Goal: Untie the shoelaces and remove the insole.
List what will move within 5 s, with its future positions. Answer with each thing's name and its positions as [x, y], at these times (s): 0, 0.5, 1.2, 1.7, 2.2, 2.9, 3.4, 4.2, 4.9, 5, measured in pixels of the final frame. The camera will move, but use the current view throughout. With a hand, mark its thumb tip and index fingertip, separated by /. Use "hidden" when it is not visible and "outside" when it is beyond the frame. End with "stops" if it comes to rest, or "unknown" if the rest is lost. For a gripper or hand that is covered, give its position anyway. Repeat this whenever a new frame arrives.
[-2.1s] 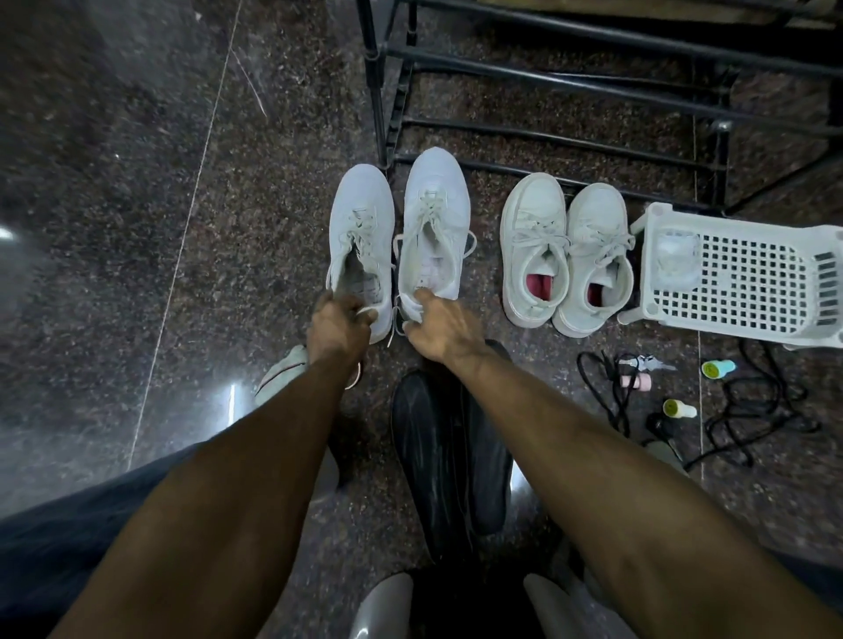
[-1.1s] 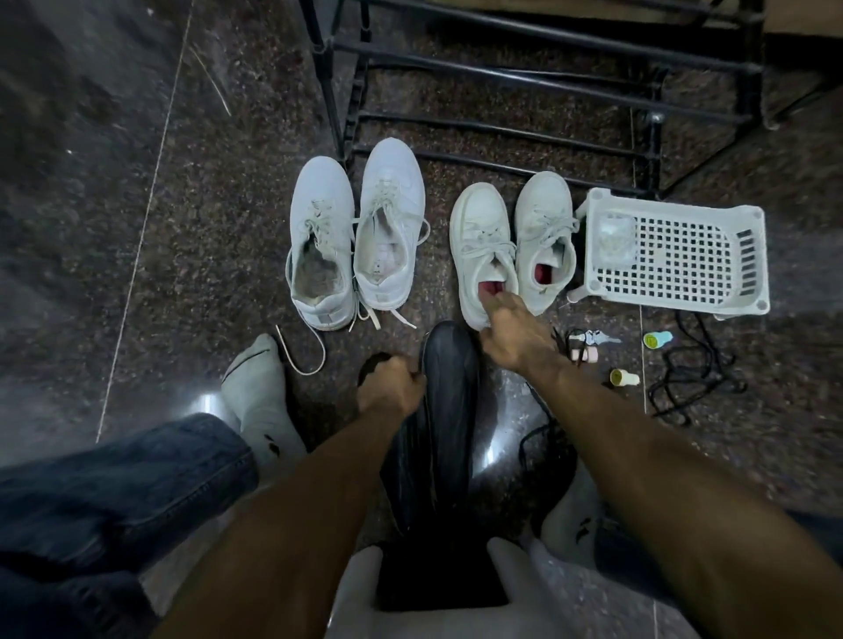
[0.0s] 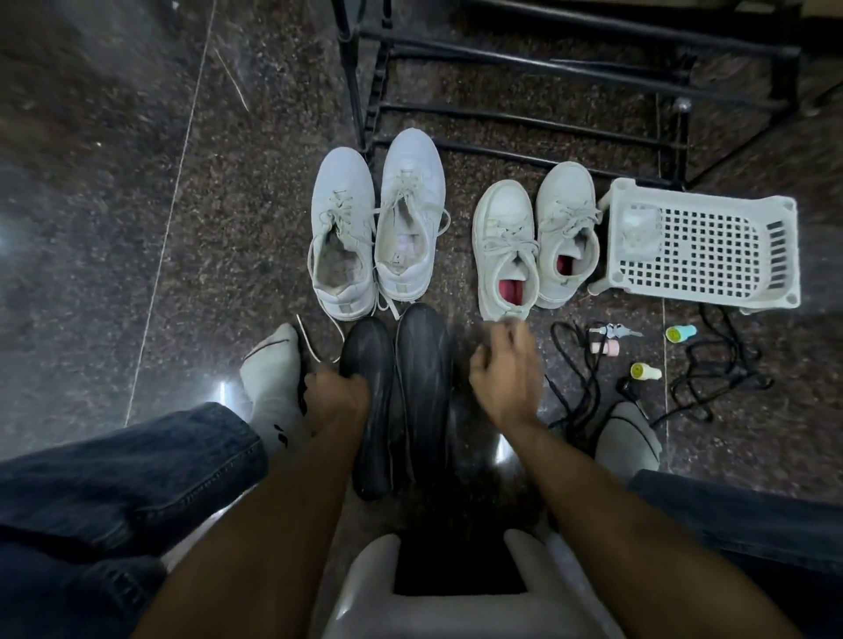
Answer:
cream sneaker: [506, 252] [495, 335] [498, 367] [497, 373] [496, 369] [500, 379] [504, 382] [505, 370] stops
left hand: [354, 378]/[339, 374] [429, 361]/[434, 354] [504, 373]/[493, 366] [510, 262]/[518, 264] [483, 394]/[483, 381] [493, 373]/[494, 380] [542, 221]/[543, 236] [468, 389]/[461, 371] [490, 401]/[488, 395] [490, 398]/[486, 392]
right hand: [482, 354]/[487, 327] [489, 404]/[491, 395] [500, 410]/[513, 410] [493, 405]/[512, 408] [511, 385]/[505, 389] [533, 372]/[534, 378] [605, 295]/[606, 293] [548, 402]/[550, 399] [533, 401]/[536, 407] [532, 401]/[535, 403]

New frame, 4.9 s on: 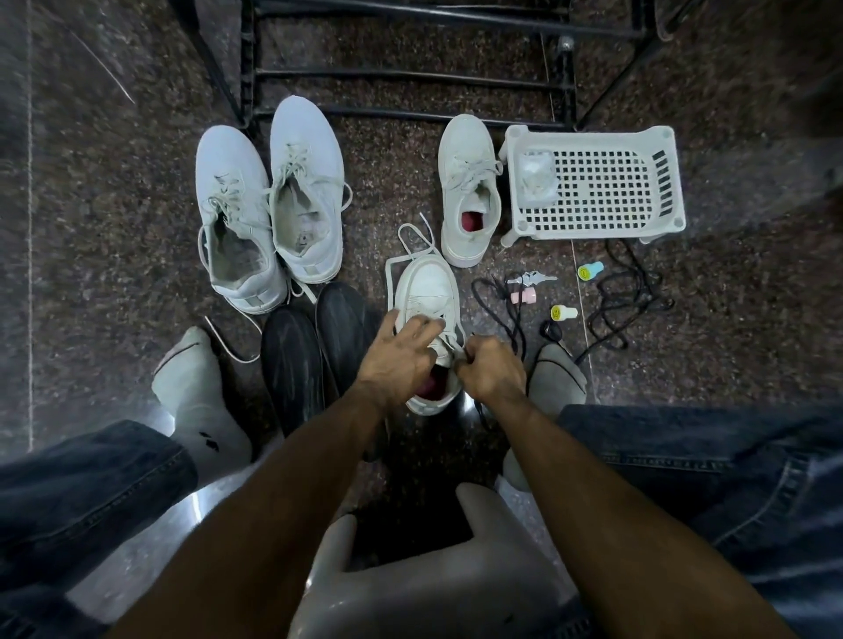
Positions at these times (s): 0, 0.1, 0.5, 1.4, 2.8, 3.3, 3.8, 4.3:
cream sneaker: [435, 333] [434, 334] [431, 332] [428, 329] [429, 333] [426, 336] [430, 417] [425, 339]
pink insole: [432, 385] [432, 385] [432, 385] hidden [428, 381] [517, 374] [419, 362] [374, 399]
left hand: [420, 367]/[418, 362] [418, 365]/[414, 359] [430, 332]/[416, 339] [430, 337]/[427, 348] [435, 345]/[432, 341] [438, 348]/[437, 338] [403, 320]/[409, 319] [360, 391]/[375, 374]
right hand: [459, 360]/[463, 365] [459, 360]/[462, 362] [461, 342]/[465, 345] [426, 361]/[432, 351] [447, 370]/[445, 375] [552, 336]/[549, 334] [454, 380]/[453, 384] [462, 362]/[468, 359]

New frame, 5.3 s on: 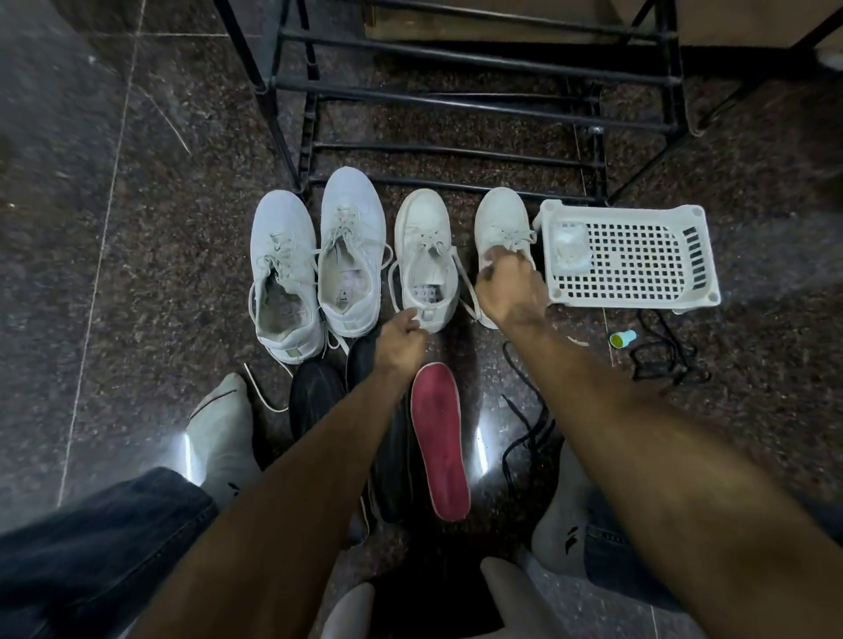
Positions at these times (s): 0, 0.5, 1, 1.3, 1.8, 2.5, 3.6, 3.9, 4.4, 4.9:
cream sneaker: [504, 248] [500, 343] [500, 368] [502, 365] [505, 371] [507, 383] stops
left hand: [422, 337]/[417, 314] [425, 395]/[432, 381] [508, 375]/[504, 377] [511, 368]/[513, 374] [517, 186]/[519, 195] [506, 386]/[505, 386] [505, 385]/[503, 390] [509, 379]/[507, 387] [493, 377]/[504, 378] [497, 282]/[480, 264]
right hand: [490, 270]/[492, 255] [491, 375]/[508, 389] [523, 384]/[526, 380] [517, 389]/[521, 378] [517, 384]/[520, 372] [523, 383]/[520, 380] [519, 347]/[523, 330] [529, 352]/[525, 335] [555, 307]/[555, 294] [532, 382]/[529, 389]

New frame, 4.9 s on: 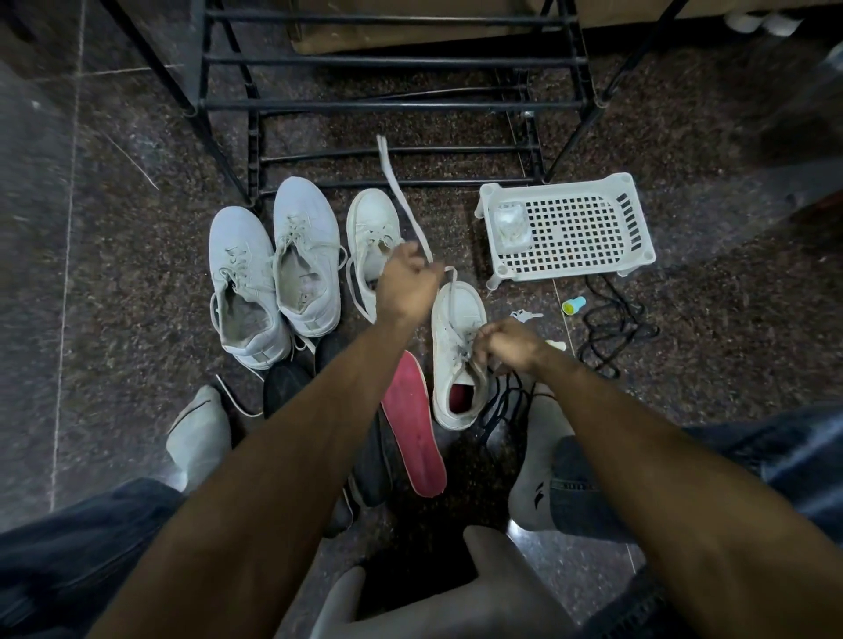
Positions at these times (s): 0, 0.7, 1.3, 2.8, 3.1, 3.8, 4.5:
pink insole: [460, 398] hidden hidden hidden hidden hidden [483, 395]
left hand: [434, 263]/[419, 250] [461, 367]/[444, 351] [446, 380]/[450, 358] [444, 362]/[445, 363] [443, 363]/[443, 366] [452, 364]/[448, 363] [458, 360]/[453, 354]
right hand: [483, 353]/[478, 359] [474, 389]/[483, 352] [482, 369]/[492, 348] [436, 367]/[454, 366] [442, 366]/[471, 366] [456, 372]/[466, 373] [495, 382]/[495, 385]

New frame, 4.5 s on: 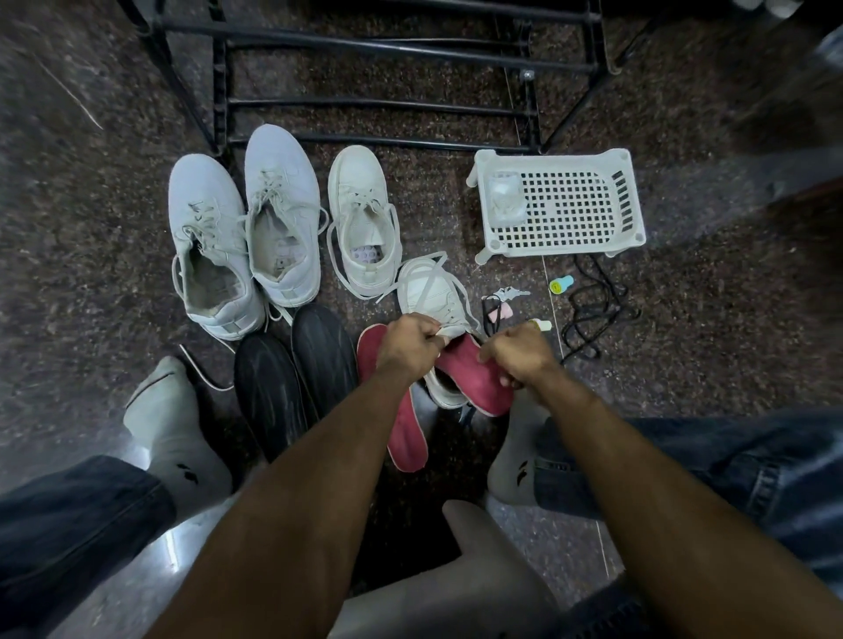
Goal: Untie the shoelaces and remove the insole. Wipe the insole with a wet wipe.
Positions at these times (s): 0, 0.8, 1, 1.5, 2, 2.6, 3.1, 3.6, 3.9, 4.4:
cream sneaker: [440, 327] [457, 323] [444, 340] [453, 240] [447, 198] stops
pink insole: [403, 422] [403, 422] [403, 422] [403, 422] [403, 422] [392, 399] [392, 399] [394, 395] [397, 407] [397, 407]
pink insole: [473, 374] [425, 359] [386, 377] [400, 388] [434, 361] [434, 365] [441, 363] [439, 353] [442, 359] [442, 359]
left hand: [446, 337]/[439, 330] [410, 345]/[413, 338] [372, 370]/[379, 364] [388, 383]/[392, 375] [427, 377]/[437, 354] [404, 399]/[420, 388] [404, 416]/[409, 379] [384, 419]/[399, 374] [382, 376]/[392, 356] [440, 282]/[454, 245]
right hand: [485, 361]/[485, 364] [455, 375]/[460, 385] [455, 371]/[476, 382] [481, 264]/[481, 280] [459, 349]/[457, 343] [440, 417]/[432, 371] [431, 409]/[431, 379] [428, 402]/[426, 370] [460, 322]/[459, 330] [514, 201]/[511, 181]

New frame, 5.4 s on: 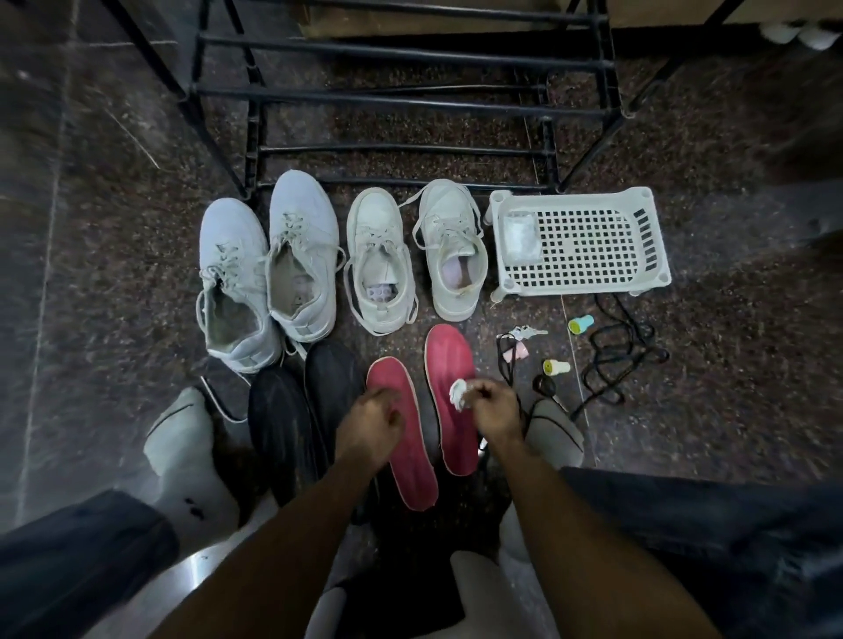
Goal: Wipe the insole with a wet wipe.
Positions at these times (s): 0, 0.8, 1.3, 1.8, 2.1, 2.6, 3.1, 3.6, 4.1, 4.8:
pink insole: [449, 399] [397, 377] [355, 359] [372, 355] [384, 353] [387, 343] [400, 368] [395, 365] [380, 352] [400, 356]
white wet wipe: [458, 394] [419, 373] [346, 316] [369, 306] [397, 269] [409, 252] [430, 244] [420, 252] [389, 266] [441, 222]
left hand: [394, 415]/[401, 399] [374, 328]/[438, 351] [340, 300]/[409, 323] [351, 298]/[424, 329] [362, 297]/[436, 326] [361, 291]/[440, 322] [384, 320]/[460, 333] [387, 315]/[462, 335] [360, 287]/[443, 327] [384, 307]/[457, 328]
right hand: [466, 399]/[456, 399] [429, 376]/[426, 370] [346, 328]/[341, 299] [365, 306]/[355, 287] [403, 255]/[394, 242] [413, 238]/[409, 221] [435, 225]/[425, 215] [428, 238]/[418, 232] [385, 261]/[388, 229] [450, 216]/[444, 201]

